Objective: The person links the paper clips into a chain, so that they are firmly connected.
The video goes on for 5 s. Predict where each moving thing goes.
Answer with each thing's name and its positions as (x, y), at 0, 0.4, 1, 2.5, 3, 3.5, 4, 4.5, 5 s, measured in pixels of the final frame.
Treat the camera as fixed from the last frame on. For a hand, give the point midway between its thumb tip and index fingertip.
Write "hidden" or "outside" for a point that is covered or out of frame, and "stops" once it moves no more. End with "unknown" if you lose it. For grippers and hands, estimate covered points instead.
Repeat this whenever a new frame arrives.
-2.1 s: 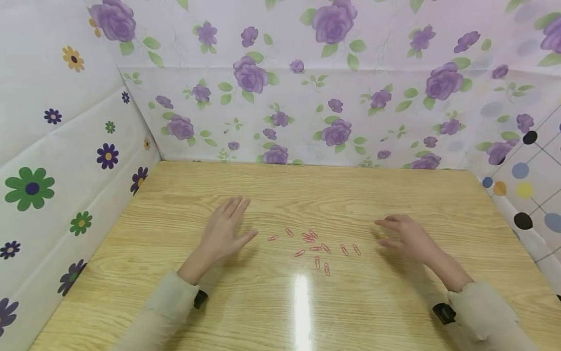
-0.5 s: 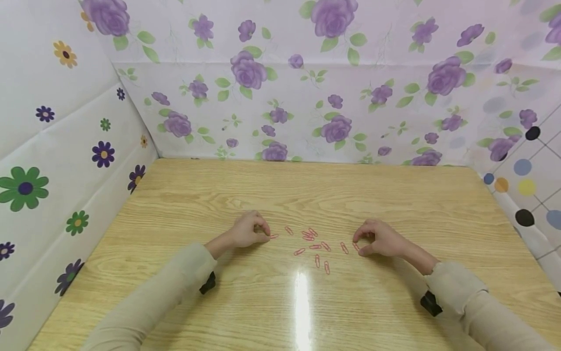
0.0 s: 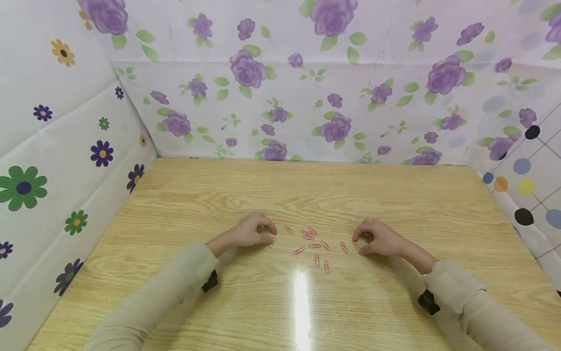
pink paper clip: (273, 242) (273, 242) (272, 242) (272, 236) (286, 232) (298, 230) (306, 226) (313, 222) (319, 221)
pink paper clip: (356, 247) (356, 246) (355, 245) (357, 243) (354, 244) (352, 236) (345, 229) (339, 221) (331, 218)
left hand: (273, 236) (272, 239) (271, 239) (270, 232) (279, 231) (291, 230) (300, 225) (306, 222) (312, 220)
right hand: (351, 246) (351, 246) (349, 243) (352, 241) (354, 244) (352, 239) (344, 230) (341, 224) (333, 221)

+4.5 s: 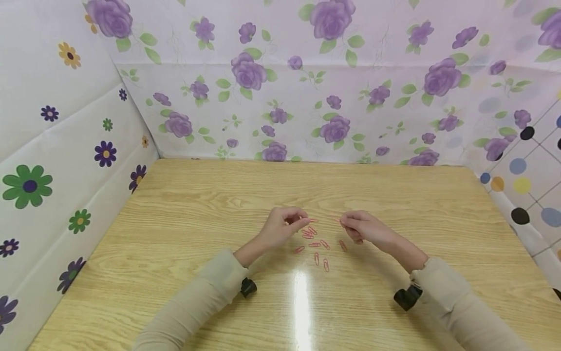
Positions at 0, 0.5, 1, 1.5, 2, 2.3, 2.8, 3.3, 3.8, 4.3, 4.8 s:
pink paper clip: (338, 220) (330, 217) (327, 216) (327, 217) (325, 219) (326, 222) (327, 224) (326, 224) (325, 226) (319, 225) (315, 226)
left hand: (306, 220) (311, 218) (316, 218) (316, 218) (309, 217) (308, 221) (308, 226) (320, 227) (317, 228) (313, 228) (308, 228)
right hand: (340, 223) (333, 220) (331, 219) (328, 220) (326, 225) (328, 225) (328, 222) (325, 223) (325, 225) (329, 228) (335, 242)

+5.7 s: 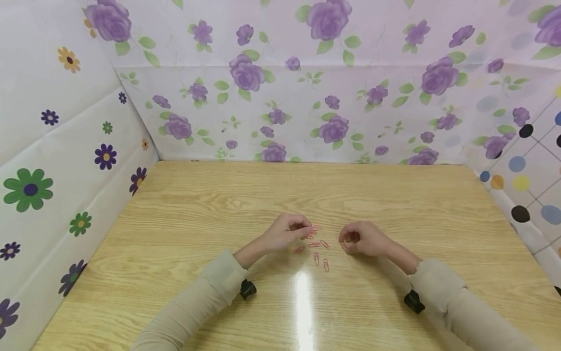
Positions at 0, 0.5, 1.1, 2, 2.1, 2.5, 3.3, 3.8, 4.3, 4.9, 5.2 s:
pink paper clip: (343, 246) (342, 245) (345, 242) (342, 236) (341, 235) (339, 232) (330, 229) stops
right hand: (338, 245) (338, 245) (341, 240) (342, 238) (341, 238) (338, 233) (331, 230) (331, 231) stops

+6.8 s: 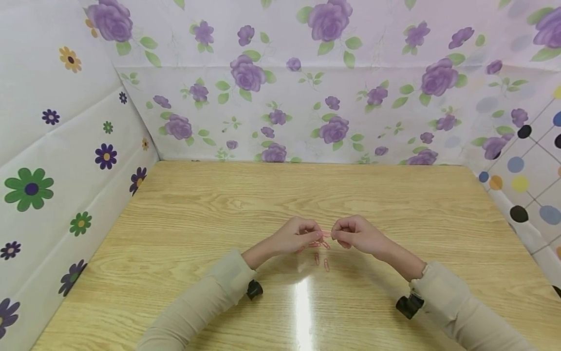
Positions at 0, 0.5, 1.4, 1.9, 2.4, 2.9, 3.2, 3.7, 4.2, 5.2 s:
pink paper clip: (327, 235) (326, 234) (306, 235) (307, 235) stops
pink paper clip: (325, 245) (325, 245) (325, 245) (325, 244) (326, 244) (334, 240) (338, 243) (336, 244) (336, 242) (341, 242)
left hand: (317, 236) (312, 239) (297, 235) (299, 237) stops

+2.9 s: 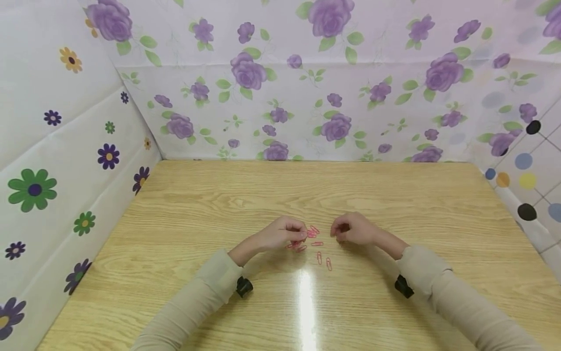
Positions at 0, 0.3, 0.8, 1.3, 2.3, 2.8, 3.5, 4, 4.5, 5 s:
pink paper clip: (337, 239) (340, 242) (339, 243) (338, 241) (343, 241) (342, 242) (345, 242) (346, 240) (349, 234) (345, 230)
right hand: (330, 236) (336, 240) (337, 239) (336, 236) (339, 235) (340, 240) (340, 239) (342, 238) (345, 237) (341, 230)

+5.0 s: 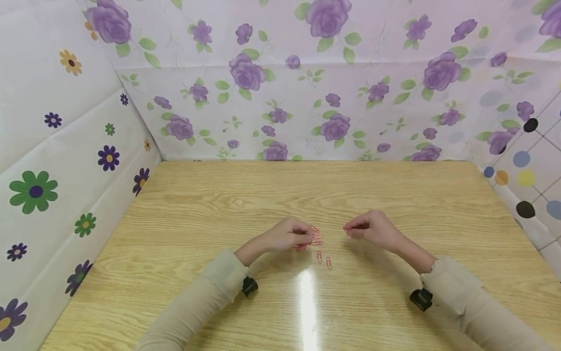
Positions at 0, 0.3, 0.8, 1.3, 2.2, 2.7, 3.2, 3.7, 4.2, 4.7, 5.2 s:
pink paper clip: (345, 229) (342, 225) (339, 226) (333, 229) (330, 232) (333, 234) (333, 231) (328, 231) (326, 233) (316, 231) (313, 231)
left hand: (305, 240) (308, 236) (312, 234) (313, 234) (313, 235) (311, 236) (314, 239) (318, 235) (318, 234) (310, 232) (306, 232)
right hand: (341, 229) (340, 228) (337, 228) (331, 229) (328, 232) (333, 235) (332, 229) (328, 228) (327, 231) (328, 236) (327, 256)

